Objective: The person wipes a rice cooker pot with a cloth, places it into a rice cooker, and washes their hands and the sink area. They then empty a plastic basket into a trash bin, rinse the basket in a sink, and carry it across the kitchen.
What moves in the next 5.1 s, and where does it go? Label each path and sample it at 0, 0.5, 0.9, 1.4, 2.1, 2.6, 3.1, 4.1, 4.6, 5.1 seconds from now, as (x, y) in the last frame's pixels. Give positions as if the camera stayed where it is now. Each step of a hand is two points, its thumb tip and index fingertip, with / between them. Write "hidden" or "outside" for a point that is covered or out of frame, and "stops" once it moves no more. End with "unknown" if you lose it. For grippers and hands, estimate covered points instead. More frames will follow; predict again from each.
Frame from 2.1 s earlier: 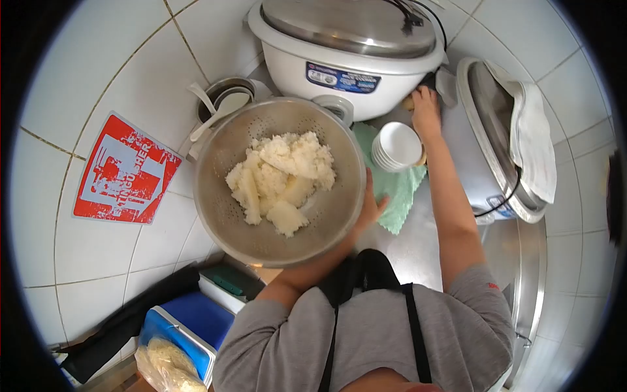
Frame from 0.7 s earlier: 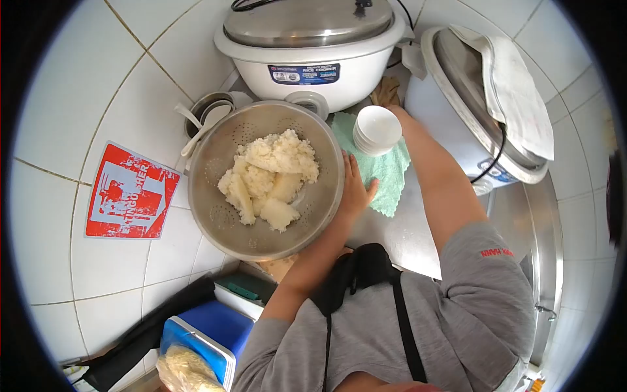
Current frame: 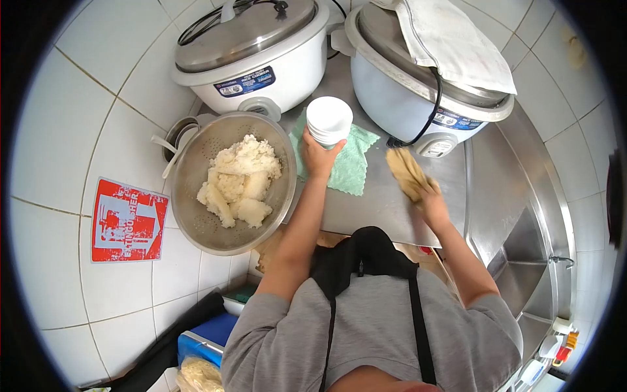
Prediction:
tan wiping cloth: (408, 173) (446, 210) (446, 210) (445, 205) (380, 163) (459, 249) (457, 202) (229, 159) (323, 223) (481, 293)
metal colander with rice: (234, 183) (234, 183) (234, 183) (234, 183) (234, 183) (234, 183) (234, 185) (193, 300) (223, 257) (334, 235)
stack of white bowls: (328, 122) (328, 122) (328, 123) (332, 116) (270, 113) stops
green cloth: (344, 160) (338, 162) (339, 163) (339, 152) (260, 148) stops
left hand: (344, 141)/(307, 125) (339, 159)/(309, 137) (346, 146)/(304, 123) (350, 138)/(308, 121) (354, 190)/(353, 174) (383, 228)/(384, 214) (236, 236)/(247, 220) (217, 364)/(215, 348) (210, 333)/(216, 314) (256, 283)/(274, 274)
right hand: (419, 198)/(416, 188) (353, 143)/(353, 134) (354, 124)/(356, 113) (443, 218)/(448, 201) (372, 202)/(376, 172) (475, 239)/(467, 234) (436, 203)/(448, 190) (218, 174)/(218, 155) (344, 246)/(325, 233) (510, 275)/(515, 273)

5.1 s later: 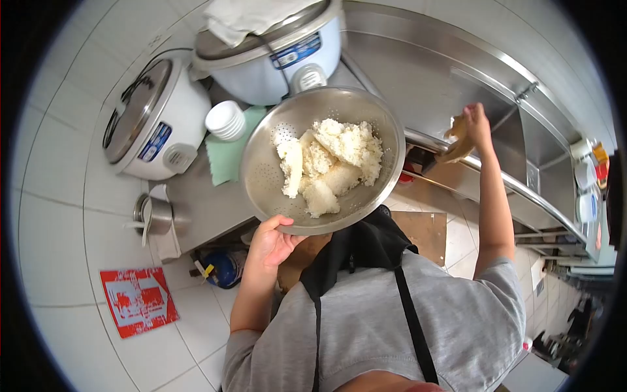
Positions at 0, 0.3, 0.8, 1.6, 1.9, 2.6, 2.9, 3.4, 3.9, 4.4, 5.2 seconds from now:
tan wiping cloth: (458, 139) (481, 137) (342, 68) (432, 88) (409, 130) (423, 82) (377, 61) (473, 87) (498, 100) (434, 83) (496, 185)
metal colander with rice: (322, 161) (332, 157) (332, 155) (338, 147) (342, 143) (350, 129) (355, 119) (337, 145) (327, 153) (339, 142) (339, 142)
left hand: (288, 220)/(298, 208) (308, 214)/(317, 203) (323, 218)/(326, 206) (287, 195)/(293, 191) (289, 192)/(291, 185) (289, 180)/(293, 177) (292, 174)/(297, 170) (263, 217)/(272, 208) (250, 238)/(255, 225) (265, 248)/(265, 241) (396, 202)/(383, 188)
right hand: (464, 110)/(467, 108) (468, 86)/(467, 86) (319, 43)/(338, 24) (420, 90)/(409, 79) (413, 150)/(400, 138) (430, 90)/(420, 79) (376, 70)/(372, 59) (469, 87)/(475, 80) (499, 88)/(501, 88) (436, 92)/(433, 82) (498, 184)/(492, 185)

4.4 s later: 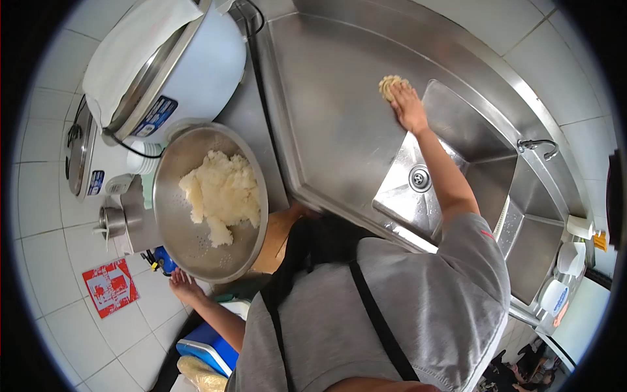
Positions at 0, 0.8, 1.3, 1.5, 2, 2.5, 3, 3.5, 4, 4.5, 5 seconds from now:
tan wiping cloth: (393, 88) (441, 258) (492, 273) (517, 237) (552, 166) (512, 170) (446, 171) (468, 172) (503, 167) (438, 116) (423, 148)
left hand: (168, 281)/(172, 271) (208, 312)/(195, 298) (274, 289)/(272, 281) (360, 263)/(363, 257) (458, 246)/(463, 241) (500, 179)/(492, 182) (457, 169)/(448, 168) (473, 169)/(469, 168) (510, 146)/(504, 143) (439, 106)/(434, 106) (423, 130)/(421, 126)
right hand: (394, 102)/(392, 86) (442, 260)/(437, 255) (489, 265)/(490, 264) (520, 227)/(520, 229) (545, 156)/(543, 146) (520, 153)/(514, 152) (491, 131)/(484, 125) (500, 162)/(495, 159) (523, 151)/(518, 148) (513, 150)/(505, 144) (499, 139)/(490, 134)

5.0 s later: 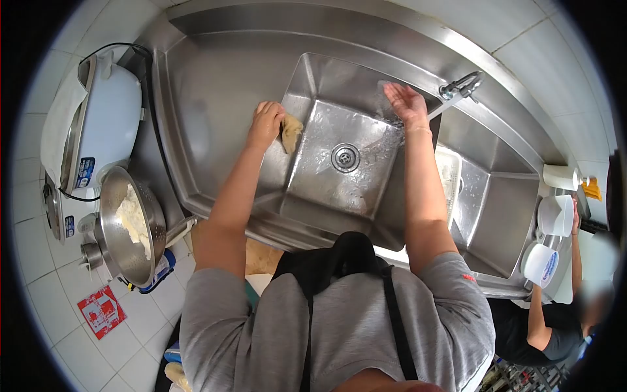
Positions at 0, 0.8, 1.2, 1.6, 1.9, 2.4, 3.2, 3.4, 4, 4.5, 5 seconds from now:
tan wiping cloth: (290, 132) (287, 118) (285, 117) (286, 119) (285, 119) (287, 118) (287, 118) (286, 117) (287, 121) (291, 128) (370, 135)
left hand: (284, 114)/(281, 111) (281, 112)/(281, 110) (281, 113)/(279, 112) (281, 112)/(279, 112) (281, 111)/(280, 111) (282, 111)/(281, 111) (281, 111)/(280, 112) (281, 111)/(280, 111) (282, 111)/(280, 111) (285, 113)/(282, 112) (375, 109)/(373, 108)
right hand: (409, 93)/(397, 90) (324, 110)/(323, 108) (316, 149)/(313, 147) (332, 142)/(332, 140) (303, 189)/(299, 189) (322, 196)/(315, 187) (339, 166)/(341, 152) (324, 135)/(328, 123) (372, 188)/(377, 184) (383, 152)/(376, 153) (412, 120)/(408, 116)

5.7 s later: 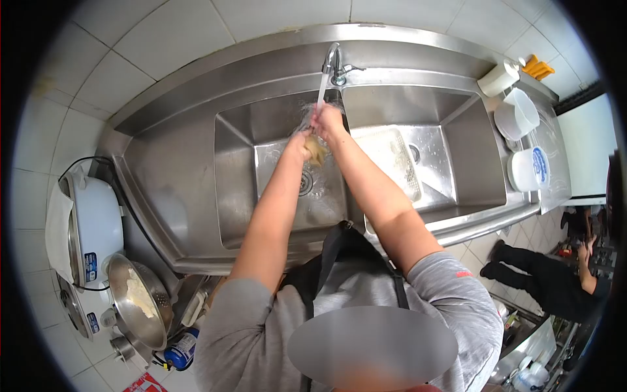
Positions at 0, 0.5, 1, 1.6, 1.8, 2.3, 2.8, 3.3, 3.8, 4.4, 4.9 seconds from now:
tan wiping cloth: (315, 150) (318, 159) (313, 156) (303, 158) (302, 160) (316, 152) (327, 107) (346, 116) (336, 124) (307, 125) (337, 95)
chrome gooseneck faucet: (334, 62) (333, 60) (349, 47) (349, 47) (349, 47) (349, 47) (349, 47) (349, 47) (357, 56) (336, 62) (336, 62)
left hand: (310, 123)/(317, 128) (315, 134)/(318, 142) (313, 136)/(318, 143) (303, 138)/(307, 149) (303, 139)/(308, 149) (313, 126)/(317, 133) (320, 100)/(319, 95) (350, 104)/(352, 101) (341, 100)/(337, 96) (294, 121)/(294, 109) (335, 107)/(334, 91)
right hand: (318, 103)/(317, 103) (352, 38)/(345, 43) (324, 83)/(313, 71) (379, 76)/(366, 74) (375, 74)/(361, 70) (369, 67)/(355, 70) (366, 96)/(362, 100) (368, 79)/(370, 80) (334, 72)/(338, 71) (322, 114)/(325, 107) (347, 82)/(342, 90)

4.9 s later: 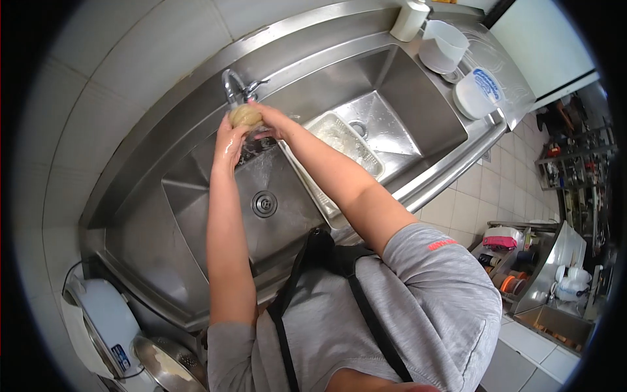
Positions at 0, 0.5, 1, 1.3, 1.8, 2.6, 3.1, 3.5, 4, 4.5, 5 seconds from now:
tan wiping cloth: (246, 118) (220, 163) (243, 162) (276, 144) (218, 204) (228, 204) (238, 214) (241, 222) (243, 219) (238, 227) (302, 215)
white perforated plastic basket: (335, 157) (335, 157) (335, 157) (335, 157) (335, 157) (335, 157) (335, 157) (332, 161) (347, 143) (388, 142) (386, 158)
translucent plastic tub: (443, 47) (443, 47) (443, 47) (443, 47) (437, 36) stops
left hand: (247, 130)/(242, 114) (237, 160)/(242, 151) (260, 158)/(260, 165) (287, 162)/(279, 164) (237, 208)/(233, 211) (231, 193)/(237, 203) (245, 209)/(241, 214) (248, 219)/(243, 221) (251, 216)/(246, 216) (241, 223)/(230, 220) (303, 208)/(310, 199)
right hand: (249, 101)/(250, 109) (194, 163)/(187, 159) (203, 148)/(220, 160) (298, 90)/(296, 95) (443, 40)/(443, 39) (313, 76)/(310, 74) (309, 76)/(313, 73) (368, 166)/(367, 160) (382, 125)/(382, 125) (441, 107)/(445, 110) (462, 98)/(463, 102)

